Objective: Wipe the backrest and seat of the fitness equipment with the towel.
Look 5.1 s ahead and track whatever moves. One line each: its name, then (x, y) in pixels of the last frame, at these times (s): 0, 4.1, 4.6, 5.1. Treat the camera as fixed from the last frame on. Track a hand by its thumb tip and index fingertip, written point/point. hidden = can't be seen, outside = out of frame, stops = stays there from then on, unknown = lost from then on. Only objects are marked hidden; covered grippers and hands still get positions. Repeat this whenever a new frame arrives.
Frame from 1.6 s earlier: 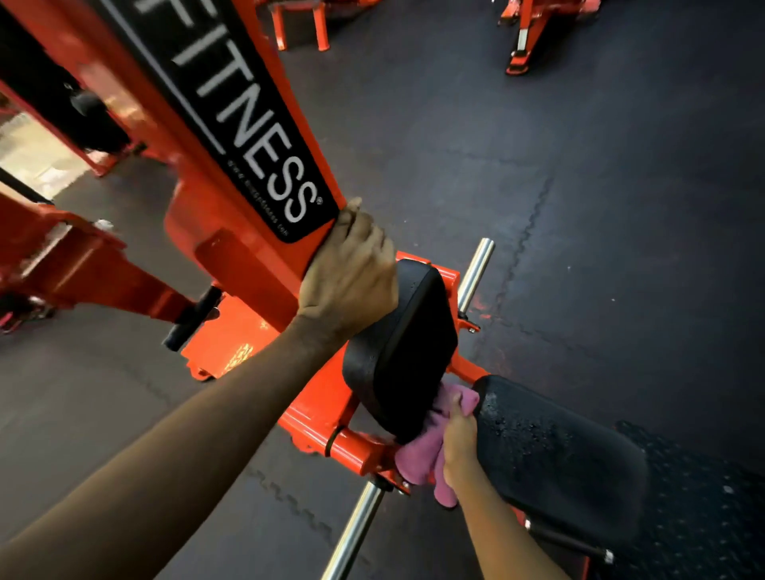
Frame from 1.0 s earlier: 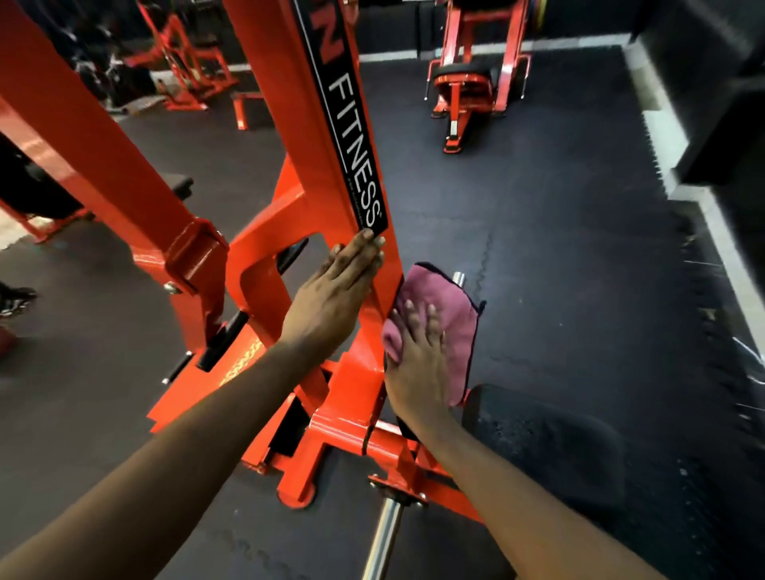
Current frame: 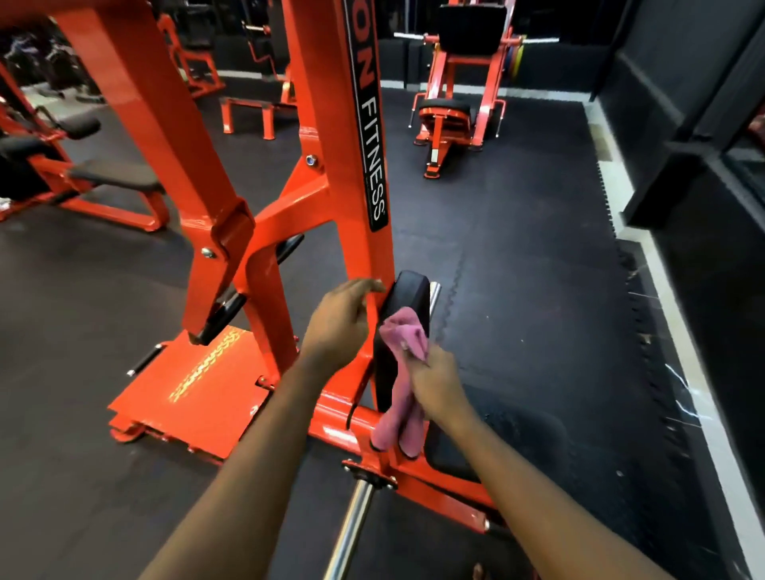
pink towel with black trim: (403, 371) hidden hidden (431, 410)

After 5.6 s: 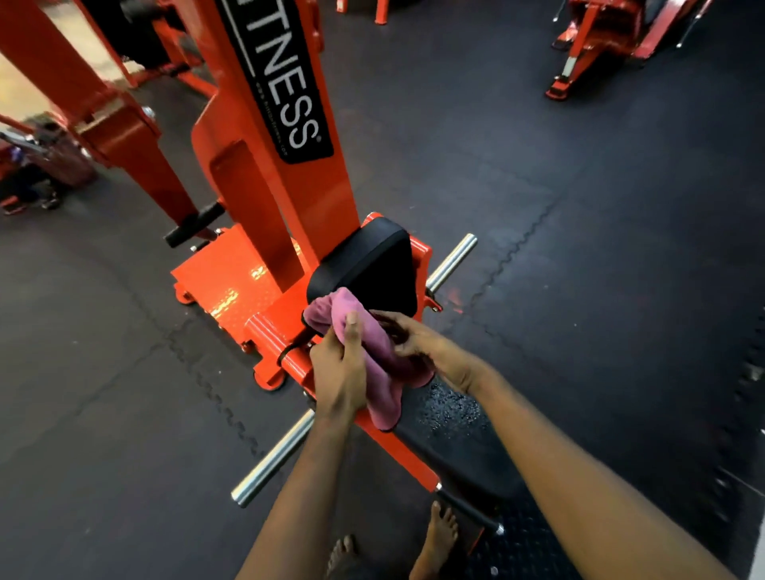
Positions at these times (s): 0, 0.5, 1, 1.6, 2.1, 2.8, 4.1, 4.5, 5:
pink towel with black trim: (371, 349) (440, 432) (495, 457) (515, 441) (522, 436) (514, 435) (516, 440) (505, 457) (494, 463)
left hand: (350, 319)/(370, 336) (405, 375)/(426, 402) (397, 412)/(392, 396) (395, 412)/(389, 398) (398, 410)/(391, 400) (396, 409)/(390, 399) (396, 408)/(390, 400) (396, 410)/(390, 401) (391, 413)/(390, 398)
right hand: (394, 362)/(374, 322) (453, 436)/(454, 420) (459, 464)/(481, 433) (482, 447)/(505, 419) (498, 417)/(519, 400) (485, 421)/(509, 402) (493, 431)/(518, 411) (479, 445)/(506, 423) (468, 463)/(489, 431)

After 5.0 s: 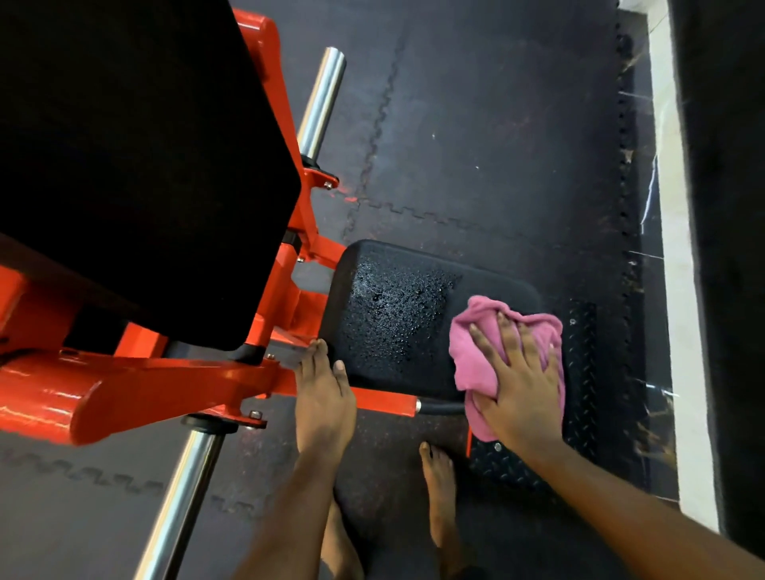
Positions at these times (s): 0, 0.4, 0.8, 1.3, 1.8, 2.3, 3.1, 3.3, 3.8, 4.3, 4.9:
pink towel with black trim: (506, 359) (481, 287) (468, 286) (475, 294) (475, 305) (465, 301) (442, 279) (391, 281) (456, 283) (515, 316) (435, 431)
left hand: (332, 365)/(320, 345) (330, 371)/(320, 347) (332, 369)/(318, 344) (333, 366)/(319, 343) (335, 367)/(318, 343) (334, 369)/(318, 342) (333, 367)/(317, 341) (332, 372)/(317, 345) (331, 372)/(314, 345) (332, 372)/(316, 346) (359, 401)/(373, 330)
right hand: (471, 376)/(480, 319) (455, 303)/(446, 257) (430, 294)/(419, 254) (442, 306)/(428, 265) (441, 319)/(422, 275) (438, 322)/(416, 279) (411, 287)/(396, 247) (362, 298)/(339, 263) (414, 290)/(407, 251) (498, 324)/(498, 276) (428, 404)/(414, 384)

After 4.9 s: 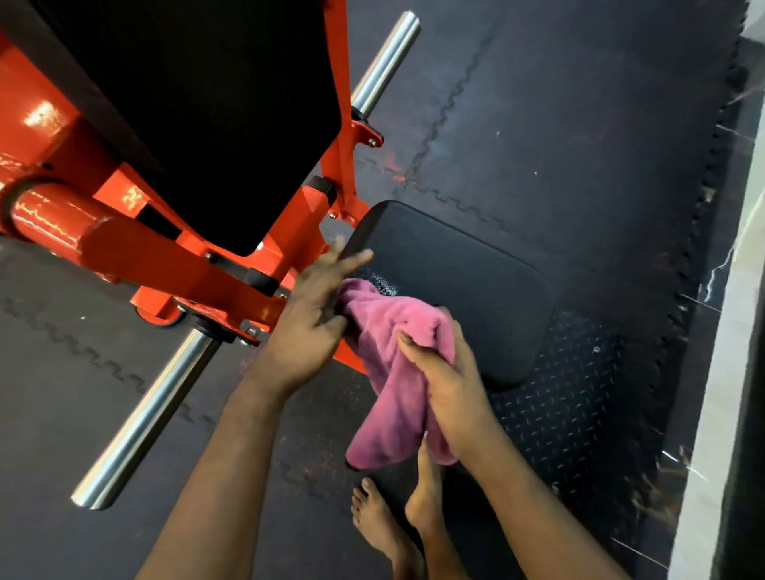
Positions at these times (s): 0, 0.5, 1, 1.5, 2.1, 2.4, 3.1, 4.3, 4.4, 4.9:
pink towel with black trim: (400, 365) (421, 328) (369, 297) (387, 308) (399, 264) (374, 282) (342, 289) (441, 305) (471, 327) (485, 336)
left hand: (341, 329)/(371, 267) (433, 287)/(401, 254) (410, 306)/(384, 261) (444, 334)/(424, 285) (462, 288)/(453, 246) (416, 300)/(409, 252) (353, 268)/(335, 250) (500, 334)/(497, 288) (538, 353)/(531, 304) (358, 314)/(351, 285)
right hand: (400, 336)/(393, 317) (537, 327)/(550, 321) (541, 309)/(562, 319) (539, 310)/(559, 320) (541, 312)/(560, 319) (542, 313)/(563, 319) (540, 313)/(560, 320) (575, 346)/(550, 330) (598, 361)/(555, 345) (426, 317)/(488, 292)

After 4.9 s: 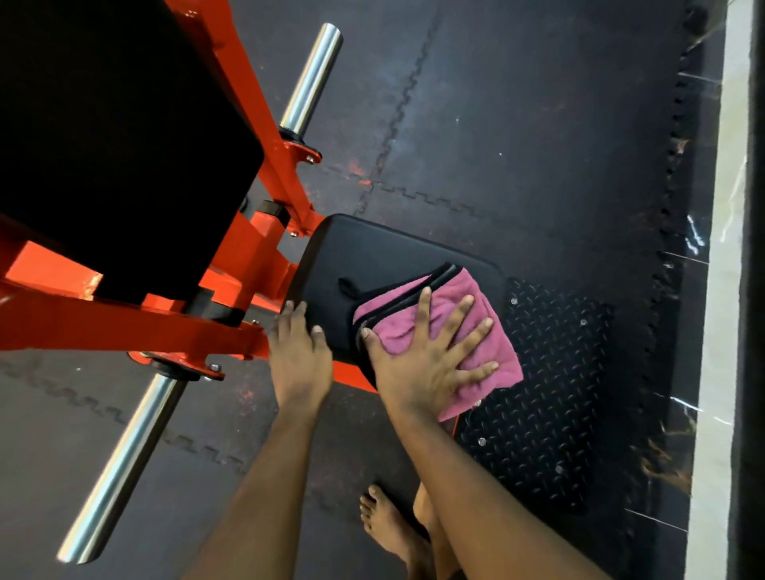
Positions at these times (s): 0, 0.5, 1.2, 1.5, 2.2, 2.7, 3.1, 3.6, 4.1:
pink towel with black trim: (436, 338) (457, 307) (382, 311) (340, 284) (321, 244) (345, 232) (362, 245) (385, 236) (379, 238)
left hand: (313, 335)/(304, 307) (313, 335)/(297, 305) (266, 344)/(260, 316) (253, 358)/(253, 332) (281, 322)/(273, 318) (317, 310)/(289, 293) (316, 308)/(288, 294) (317, 312)/(290, 298) (318, 320)/(292, 307)
right hand: (375, 328)/(435, 294) (445, 288)/(462, 256) (344, 332)/(341, 294) (300, 295)/(297, 276) (272, 275)/(299, 270) (324, 210)/(343, 215) (306, 231)/(341, 215) (356, 225)/(381, 228) (341, 220)/(363, 218)

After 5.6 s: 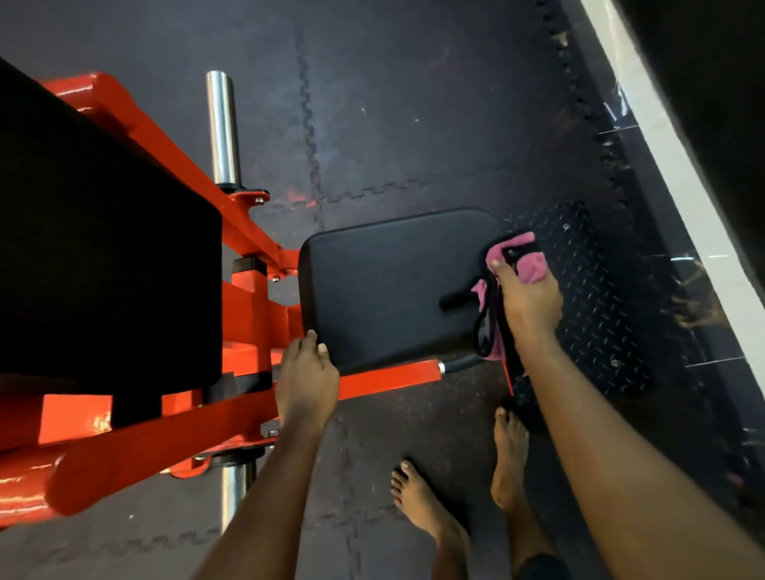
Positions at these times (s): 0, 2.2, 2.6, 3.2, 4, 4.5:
pink towel with black trim: (504, 287) (320, 351) (307, 252) (308, 260) (315, 284) (299, 261)
left hand: (313, 348)/(309, 337) (309, 334)/(302, 344) (316, 221)/(297, 234) (320, 236)/(313, 238) (317, 278)/(307, 274) (261, 145)/(287, 166)
right hand: (497, 261)/(516, 276) (427, 284)/(419, 259) (428, 285)/(420, 257) (430, 281)/(423, 255) (437, 275)/(446, 253) (334, 330)/(312, 178)

